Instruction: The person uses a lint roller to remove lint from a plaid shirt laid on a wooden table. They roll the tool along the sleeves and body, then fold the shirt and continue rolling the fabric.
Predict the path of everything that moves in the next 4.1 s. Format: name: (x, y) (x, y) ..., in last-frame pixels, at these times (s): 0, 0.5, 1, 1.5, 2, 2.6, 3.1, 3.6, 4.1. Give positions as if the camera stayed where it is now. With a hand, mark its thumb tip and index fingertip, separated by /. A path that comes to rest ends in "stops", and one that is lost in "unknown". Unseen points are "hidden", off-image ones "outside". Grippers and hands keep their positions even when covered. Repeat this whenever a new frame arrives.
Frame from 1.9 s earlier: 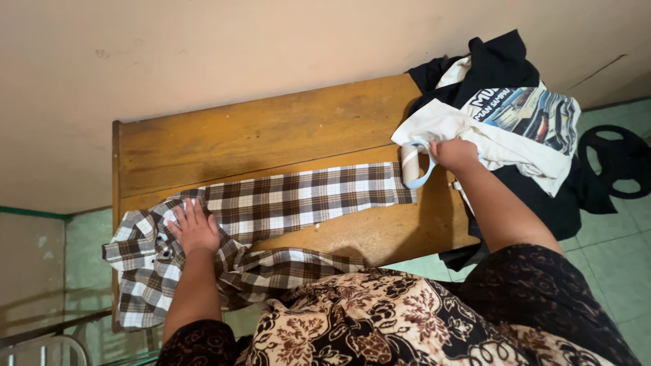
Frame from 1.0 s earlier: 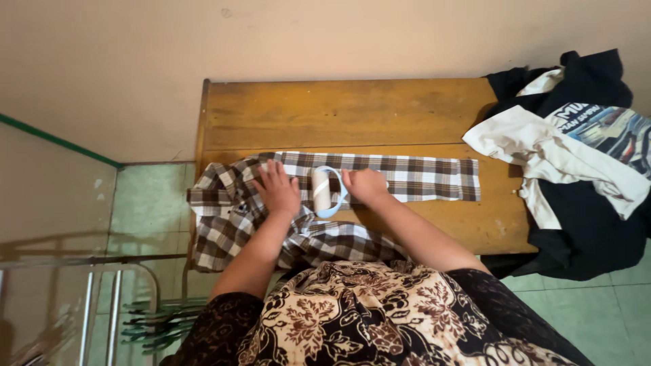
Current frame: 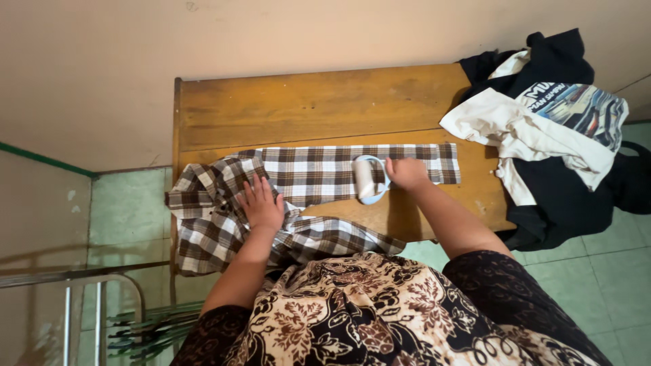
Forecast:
light blue lint roller: (372, 178) (424, 175) (442, 177) (423, 160) (287, 175) (302, 173) (376, 167) (426, 167) (449, 168)
left hand: (281, 195)/(262, 177) (258, 193)/(239, 175) (251, 193)/(233, 175) (257, 196)/(237, 178) (267, 198)/(250, 181) (268, 201)/(251, 184) (259, 199)/(243, 183) (242, 201)/(227, 184) (239, 201)/(224, 183)
right hand: (386, 160)/(398, 174) (442, 159)/(449, 172) (462, 161)/(471, 174) (445, 146)/(453, 164) (294, 157)/(308, 166) (310, 155)/(321, 164) (390, 151)/(400, 162) (442, 151)/(449, 161) (467, 150)/(476, 163)

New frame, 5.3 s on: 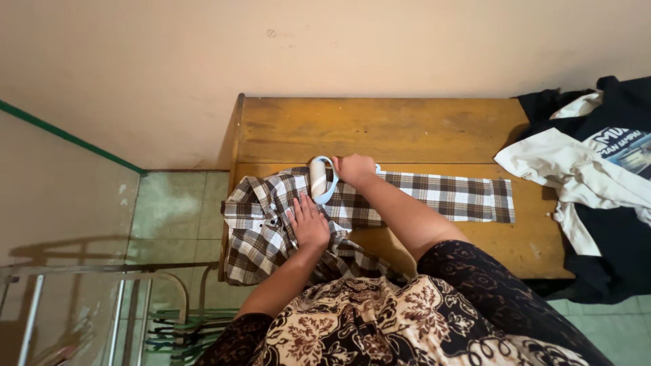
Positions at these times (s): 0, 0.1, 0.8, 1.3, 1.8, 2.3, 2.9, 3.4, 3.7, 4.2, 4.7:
light blue lint roller: (324, 178) (326, 177) (414, 176) (487, 186) (517, 188) (424, 185) (354, 210) (402, 204) (457, 204) (492, 214) (521, 209)
left hand: (322, 216)/(306, 198) (323, 216)/(307, 197) (316, 213)/(301, 194) (304, 209)/(291, 191) (303, 207)/(290, 189) (317, 212)/(303, 194) (331, 213)/(316, 196) (328, 213)/(314, 196) (320, 211)/(305, 194) (303, 211)/(291, 193) (296, 210)/(281, 193)
right hand: (333, 159)/(344, 171) (336, 158)/(347, 170) (432, 160)/(438, 174) (509, 172)/(517, 183) (540, 172)/(548, 186) (448, 172)/(453, 187) (368, 191)/(377, 201) (418, 187)/(425, 200) (477, 189)/(488, 206) (516, 198)/(518, 210) (547, 195)/(552, 211)

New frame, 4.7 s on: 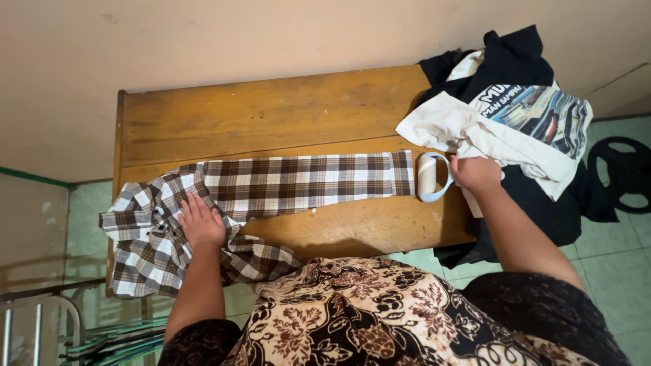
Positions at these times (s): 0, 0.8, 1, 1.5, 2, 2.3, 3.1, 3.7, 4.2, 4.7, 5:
light blue lint roller: (434, 176) (250, 190) (239, 194) (290, 181) (382, 170) (405, 169) (343, 168) (238, 180) (246, 175) (316, 163) (375, 157)
left hand: (215, 210)/(196, 195) (235, 215)/(214, 200) (240, 221)/(219, 204) (235, 216)/(214, 202) (225, 214)/(205, 199) (217, 213)/(195, 199) (219, 215)/(199, 201) (243, 215)/(221, 201) (243, 218)/(221, 204) (238, 216)/(216, 200) (231, 215)/(210, 199)
right hand: (453, 159)/(462, 174) (254, 172)/(267, 176) (241, 174)/(257, 179) (298, 162)/(314, 174) (391, 151)/(404, 162) (419, 150)/(433, 162) (357, 148)/(370, 163) (240, 160)/(258, 170) (248, 152)/(265, 163) (322, 143)/(336, 153) (385, 138)/(397, 148)

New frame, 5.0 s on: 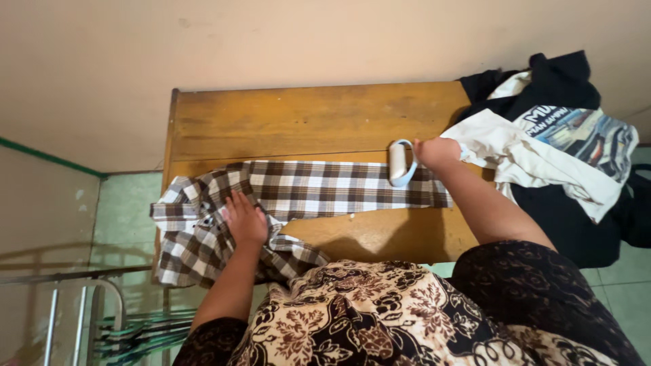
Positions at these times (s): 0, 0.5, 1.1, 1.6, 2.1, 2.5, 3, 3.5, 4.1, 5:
light blue lint roller: (404, 161) (457, 167) (319, 184) (290, 207) (371, 192) (454, 190) (499, 185) (494, 187) (457, 201) (457, 201)
brown and white plaid shirt: (267, 212) (267, 212) (267, 212) (267, 212) (267, 212) (267, 212) (267, 212) (267, 212) (267, 212) (259, 236)
left hand: (258, 209)/(239, 193) (252, 209)/(234, 194) (260, 210)/(241, 196) (268, 214)/(248, 199) (270, 210)/(252, 195) (264, 209)/(247, 193) (265, 208)/(248, 190) (264, 208)/(247, 192) (262, 216)/(255, 206) (205, 257)/(195, 255)
right hand: (416, 142)/(426, 153) (467, 147)/(477, 165) (335, 162)/(350, 177) (306, 187)/(319, 199) (385, 176)/(397, 190) (467, 177)/(473, 190) (510, 182)/(508, 197) (473, 199)/(477, 204) (418, 193)/(459, 179) (246, 214)/(241, 194)

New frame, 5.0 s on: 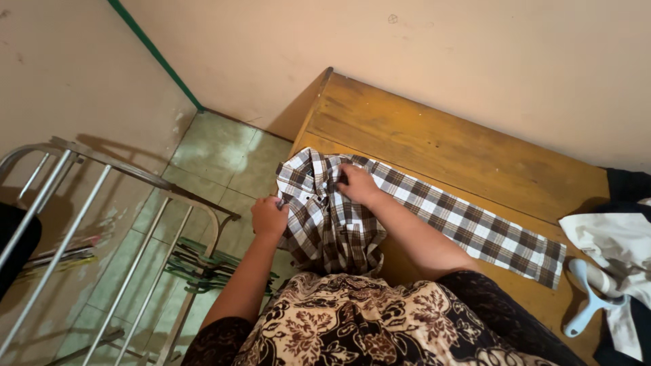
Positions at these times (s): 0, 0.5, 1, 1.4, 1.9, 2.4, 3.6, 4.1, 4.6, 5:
brown and white plaid shirt: (344, 211) (331, 208) (348, 202) (367, 191) (374, 192) (368, 191) (421, 158) (433, 169) (450, 175) (406, 152)
left hand: (286, 207)/(278, 201) (267, 207)/(262, 203) (313, 203)/(319, 210) (333, 197)/(332, 197) (334, 206)/(323, 193) (324, 219)/(321, 202) (371, 127)/(379, 125) (350, 132)/(357, 131) (353, 145)/(366, 146) (348, 113)/(344, 113)
right hand: (339, 186)/(341, 166) (330, 218)/(331, 189) (368, 226)/(354, 217) (388, 202)/(377, 196) (375, 227)/(396, 198) (386, 234)/(401, 230) (399, 174)/(424, 160) (425, 222)/(425, 205) (503, 163)/(493, 157) (471, 124)/(477, 114)

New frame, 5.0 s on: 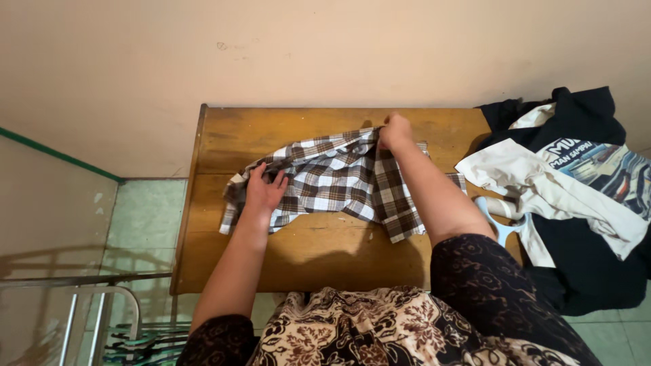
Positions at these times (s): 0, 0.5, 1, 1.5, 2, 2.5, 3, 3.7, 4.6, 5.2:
brown and white plaid shirt: (336, 181) (330, 176) (336, 185) (335, 183) (345, 174) (346, 165) (337, 179) (349, 186) (337, 197) (336, 182)
left hand: (263, 165)/(261, 164) (264, 225)/(233, 212) (271, 237)/(235, 244) (246, 229)/(246, 224) (289, 230)/(284, 224) (287, 193)/(292, 194) (301, 237)/(309, 241) (261, 222)/(273, 218) (250, 236)/(228, 230) (274, 211)/(247, 187)
right hand: (386, 134)/(388, 121) (385, 205)/(391, 180) (424, 110)/(427, 103) (402, 166)/(402, 162) (387, 228)/(394, 206) (383, 178)/(387, 169) (370, 201)/(376, 195) (378, 223)/(381, 219) (374, 271)/(370, 246) (330, 231)/(324, 209)

